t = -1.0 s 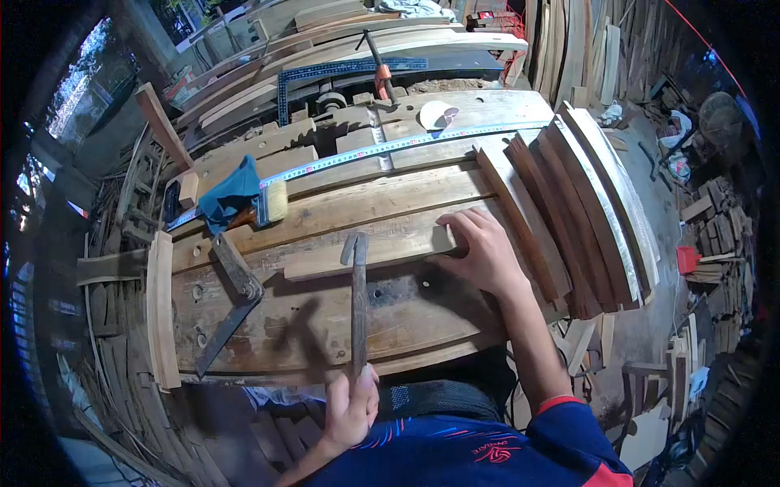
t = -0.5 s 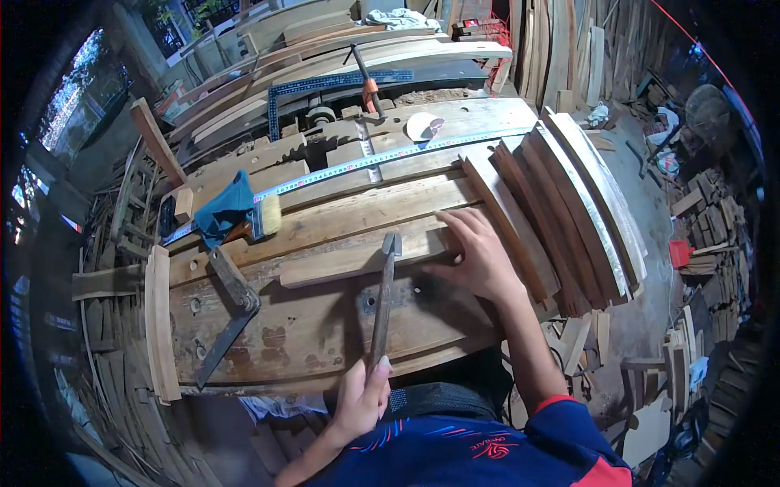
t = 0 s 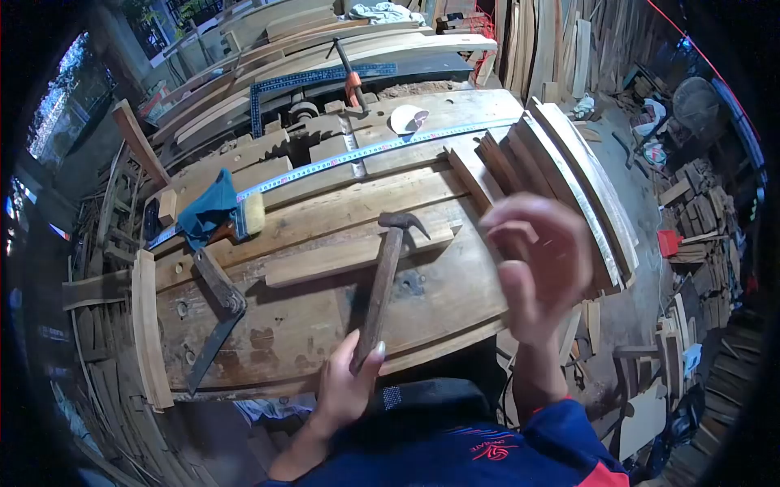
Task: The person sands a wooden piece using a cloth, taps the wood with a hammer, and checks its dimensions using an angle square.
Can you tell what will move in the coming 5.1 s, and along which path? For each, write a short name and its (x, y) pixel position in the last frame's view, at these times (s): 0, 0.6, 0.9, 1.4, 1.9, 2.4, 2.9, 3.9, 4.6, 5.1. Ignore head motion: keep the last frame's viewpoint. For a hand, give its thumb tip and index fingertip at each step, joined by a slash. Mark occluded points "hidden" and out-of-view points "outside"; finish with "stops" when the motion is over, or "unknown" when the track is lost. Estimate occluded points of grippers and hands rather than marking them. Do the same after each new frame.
claw hammer with wooden handle: (381, 290) (381, 287) (383, 273) (400, 270) (412, 283) (411, 284) (404, 288) (446, 275) (446, 288) (456, 290)
light wooden piece with tenon: (357, 256) (357, 256) (357, 256) (357, 256) (357, 256) (367, 253) stops
left hand: (379, 346)/(379, 344) (376, 347)/(364, 324) (377, 345)/(374, 323) (404, 348)/(390, 311) (335, 278)/(320, 231) (337, 275)/(324, 240) (337, 272)/(325, 241) (340, 281)/(318, 259) (331, 288)/(317, 263) (329, 285)/(314, 260)
right hand: (507, 265)/(535, 194) (534, 323)/(587, 21) (382, 299)/(424, 196) (383, 288)/(421, 231) (408, 310)/(419, 250) (409, 311)/(412, 251) (406, 313)/(406, 257) (448, 290)/(448, 255) (449, 299)/(443, 269) (459, 300)/(457, 272)

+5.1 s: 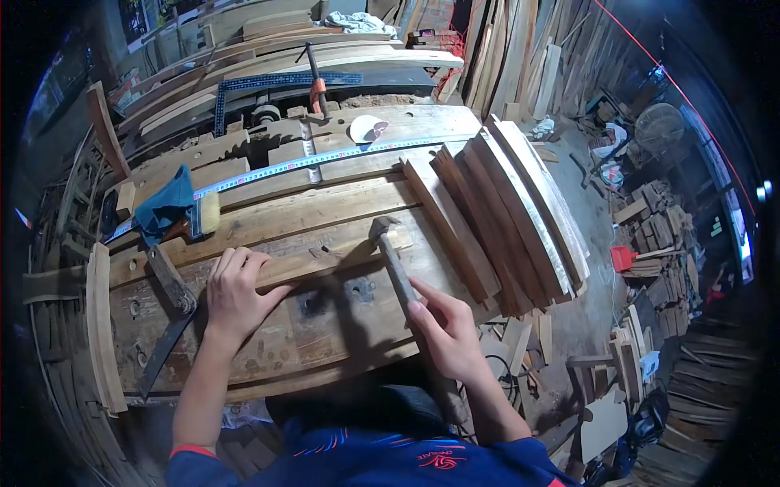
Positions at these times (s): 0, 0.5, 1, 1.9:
claw hammer with wooden handle: (406, 296) (405, 292) (359, 304) (219, 333)
light wooden piece with tenon: (322, 261) (321, 259) (320, 260) (294, 264)
left hand: (280, 288)/(266, 263) (280, 288)/(265, 262) (280, 289)/(264, 263) (238, 393)/(266, 387)
right hand: (409, 306)/(407, 279) (407, 294)/(404, 274) (356, 301)/(351, 290) (333, 288)/(333, 250)

